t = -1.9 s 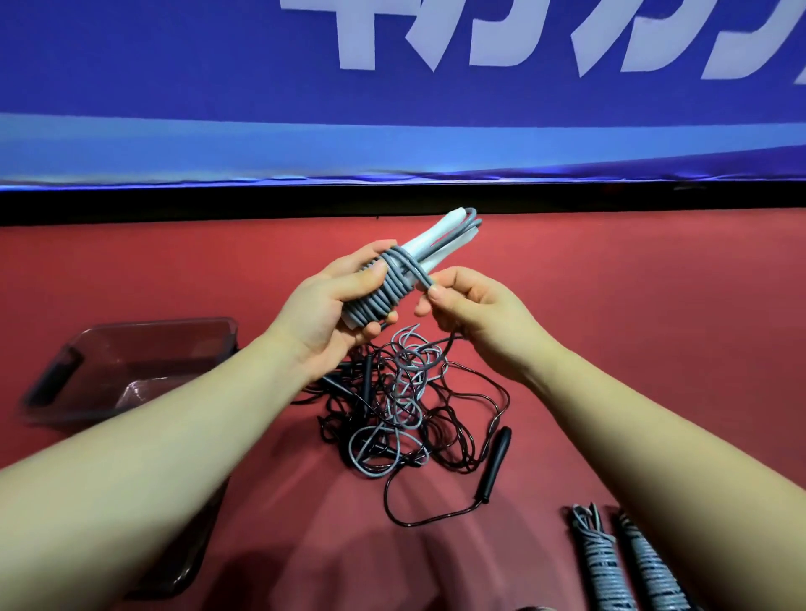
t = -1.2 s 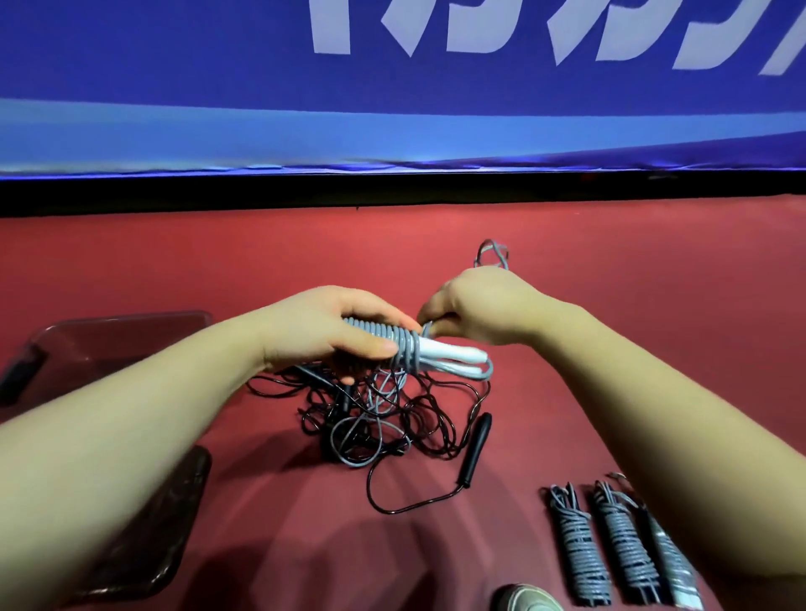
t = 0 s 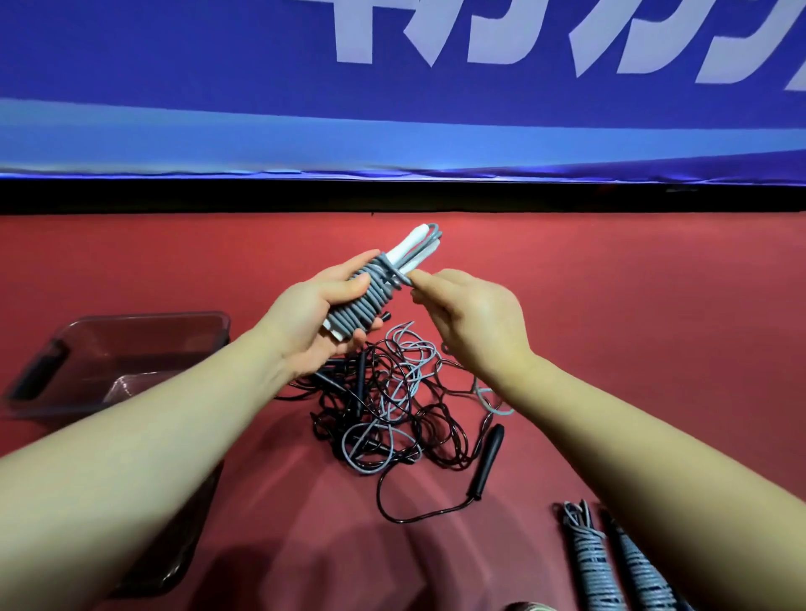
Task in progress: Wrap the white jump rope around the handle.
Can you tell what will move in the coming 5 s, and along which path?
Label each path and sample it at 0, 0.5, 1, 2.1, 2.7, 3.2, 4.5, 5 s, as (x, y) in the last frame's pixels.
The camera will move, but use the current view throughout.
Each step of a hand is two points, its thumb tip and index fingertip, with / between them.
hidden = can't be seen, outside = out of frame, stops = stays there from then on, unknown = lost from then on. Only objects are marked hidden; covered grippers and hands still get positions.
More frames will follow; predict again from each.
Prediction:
white-handled jump rope with gray cord: (380, 282) (389, 257) (387, 277) (412, 340) (400, 303) (388, 296) (415, 344) (384, 306)
left hand: (372, 283)/(386, 252) (382, 255)/(397, 225) (389, 271)/(396, 239) (407, 356)/(437, 316) (394, 316)/(407, 276) (387, 292)/(393, 260) (417, 355)/(431, 328) (389, 307)/(406, 266)
right hand: (416, 285)/(403, 278) (430, 259)/(413, 243) (421, 270)/(401, 254) (432, 324)/(433, 328) (437, 281)/(421, 294) (428, 303)/(420, 288) (416, 306)/(423, 298) (426, 307)/(421, 316)

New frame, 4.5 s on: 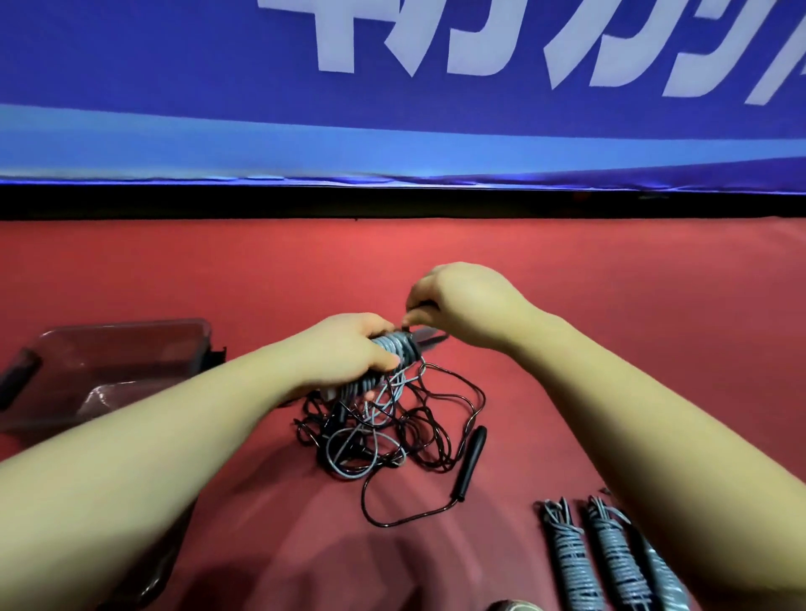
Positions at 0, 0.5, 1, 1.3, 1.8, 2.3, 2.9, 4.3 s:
white-handled jump rope with gray cord: (395, 348) (360, 310) (396, 383) (380, 336) (373, 287) (374, 280) (371, 267) (380, 286)
left hand: (397, 358)/(411, 332) (368, 312)/(385, 272) (401, 406)/(429, 364) (385, 352)/(397, 309) (385, 323)/(392, 255) (384, 321)/(386, 246) (404, 305)/(377, 242) (399, 327)/(402, 258)
right hand: (396, 311)/(403, 303) (406, 312)/(401, 320) (425, 356)/(424, 343) (399, 313)/(405, 308) (417, 232)/(411, 238) (413, 240)/(402, 247) (412, 206)/(400, 224) (409, 261)/(400, 219)

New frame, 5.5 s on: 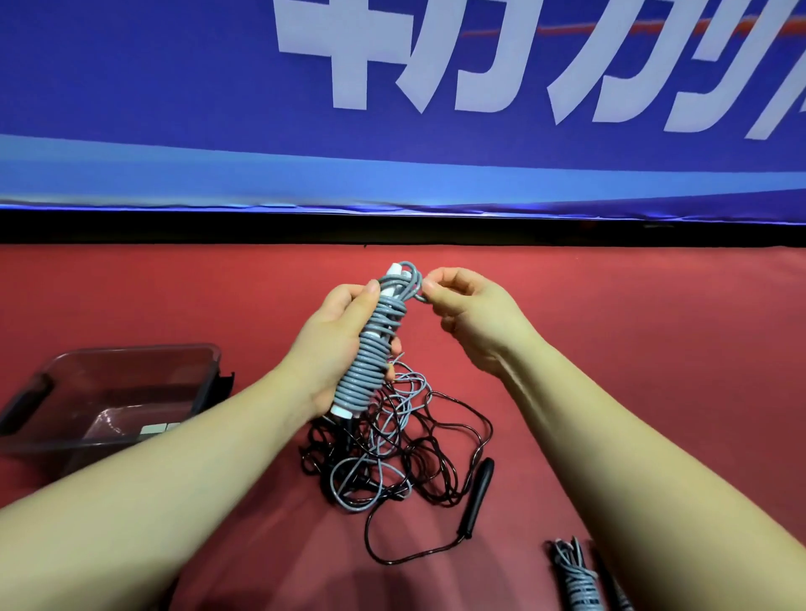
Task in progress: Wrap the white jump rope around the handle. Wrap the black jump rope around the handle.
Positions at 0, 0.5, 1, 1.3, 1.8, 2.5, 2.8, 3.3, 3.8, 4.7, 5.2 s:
white-handled jump rope with gray cord: (375, 343) (398, 354) (494, 464) (550, 548) (550, 583) stops
black jump rope: hidden hidden hidden hidden hidden (430, 448) (430, 448) (418, 412) (449, 343) (470, 308) (438, 301)
left hand: (378, 279)/(382, 298) (397, 294)/(418, 324) (503, 443)/(493, 447) (545, 533)/(548, 530) (487, 515)/(474, 520) (421, 401)/(404, 396) (395, 377)/(393, 379) (377, 380)/(368, 345) (407, 337)/(408, 359) (492, 330)/(497, 305) (451, 247)/(448, 264)
right hand: (415, 284)/(420, 284) (420, 313)/(418, 309) (499, 424)/(499, 405) (557, 504)/(542, 481) (529, 512)/(520, 505) (487, 438)/(481, 432) (436, 420)/(457, 426) (432, 358)/(429, 363) (565, 194)/(575, 207) (510, 137)/(504, 152) (461, 384)/(446, 366)

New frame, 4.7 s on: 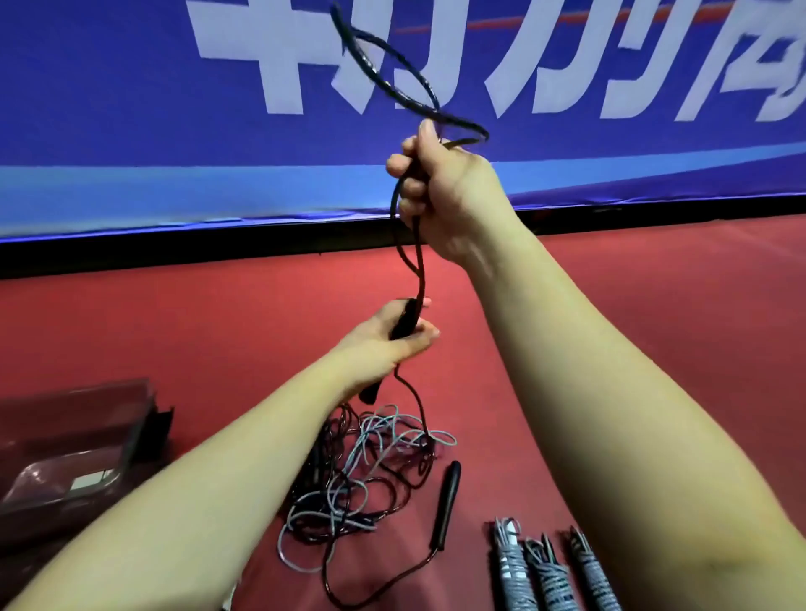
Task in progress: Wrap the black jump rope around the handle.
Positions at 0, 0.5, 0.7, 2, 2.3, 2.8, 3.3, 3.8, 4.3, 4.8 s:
black jump rope: (405, 315) (377, 309) (346, 293) (361, 293) (321, 254) (310, 341) (342, 369) (375, 356) (381, 366) (369, 379)
left hand: (431, 336)/(433, 309) (379, 253)/(374, 272) (339, 246)/(347, 256) (370, 246)/(370, 251) (315, 199)/(317, 205) (319, 309)/(334, 324) (360, 345)/(358, 353) (394, 288)/(399, 297) (388, 326)/(403, 344) (412, 362)/(396, 366)
right hand: (419, 132)/(411, 149) (407, 394)/(393, 376) (402, 373)/(410, 389) (426, 359)/(398, 330) (414, 340)/(380, 371) (400, 140)/(386, 165) (534, 173)/(515, 167) (381, 385)/(370, 378) (407, 324)/(419, 318) (434, 291)/(409, 314)

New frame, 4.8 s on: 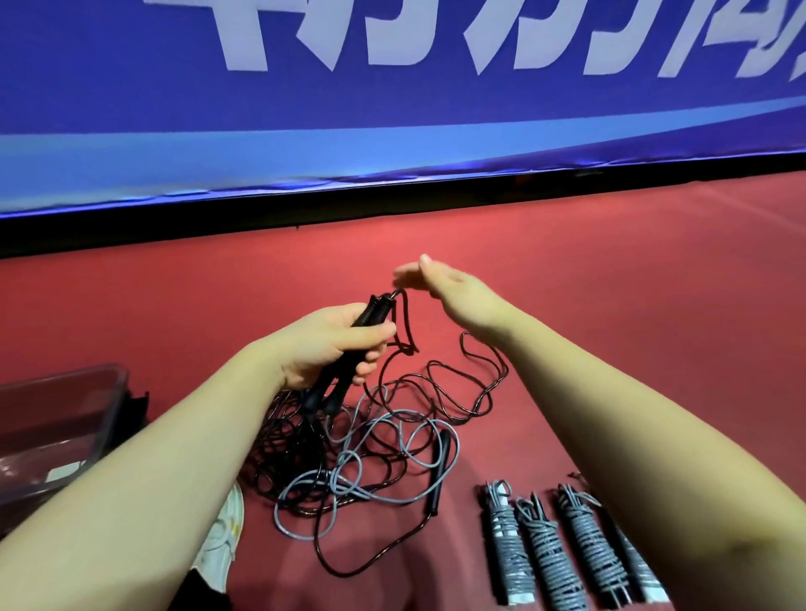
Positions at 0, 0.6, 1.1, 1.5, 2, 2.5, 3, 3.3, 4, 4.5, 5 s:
black jump rope: (354, 353) (359, 316) (330, 304) (325, 294) (314, 291) (344, 343) (362, 364) (370, 361) (396, 345) (385, 376) (379, 348)
left hand: (399, 333)/(383, 338) (379, 297)/(383, 293) (321, 289)/(324, 274) (312, 278)/(317, 264) (299, 275)/(304, 266) (329, 324)/(344, 297) (367, 355)/(384, 362) (379, 354)/(397, 361) (417, 334)/(429, 338) (402, 382)/(411, 385) (399, 343)/(411, 350)
right hand: (419, 257)/(394, 283) (394, 271)/(389, 296) (367, 314)/(367, 331) (370, 287)/(375, 292) (367, 286)/(358, 292) (379, 297)/(377, 287) (361, 301)/(356, 302) (370, 294)/(363, 288) (403, 264)/(395, 268) (410, 300)/(398, 301) (419, 315)/(417, 330)

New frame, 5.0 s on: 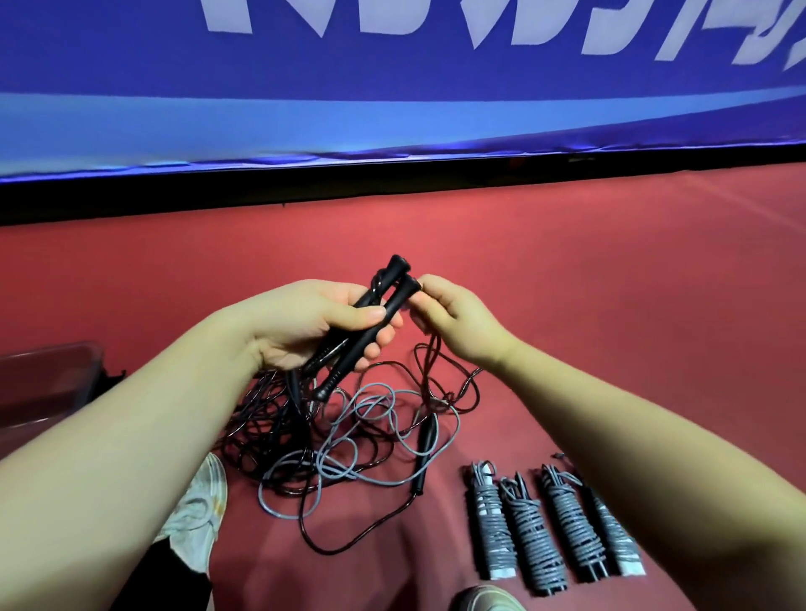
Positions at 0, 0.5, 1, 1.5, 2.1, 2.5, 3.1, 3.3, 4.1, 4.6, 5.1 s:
black jump rope: (366, 326) (320, 322) (347, 351) (377, 313) (309, 299) (315, 293) (367, 344) (386, 369) (346, 298) (311, 289) (310, 295)
left hand: (388, 320)/(400, 328) (343, 312)/(349, 317) (365, 354)/(370, 358) (402, 319)/(409, 323) (326, 289)/(329, 294) (335, 283)/(340, 287) (380, 348)/(377, 356) (405, 382)/(395, 390) (370, 284)/(373, 289) (328, 274)/(333, 272) (325, 286)/(327, 282)
right hand: (409, 293)/(406, 309) (404, 298)/(409, 288) (372, 272)/(371, 259) (410, 282)/(410, 298) (358, 315)/(365, 322) (366, 311)/(371, 318) (374, 278)/(386, 270) (393, 310)/(405, 307) (403, 311)/(394, 301) (368, 314)/(370, 308) (387, 321)/(374, 341)

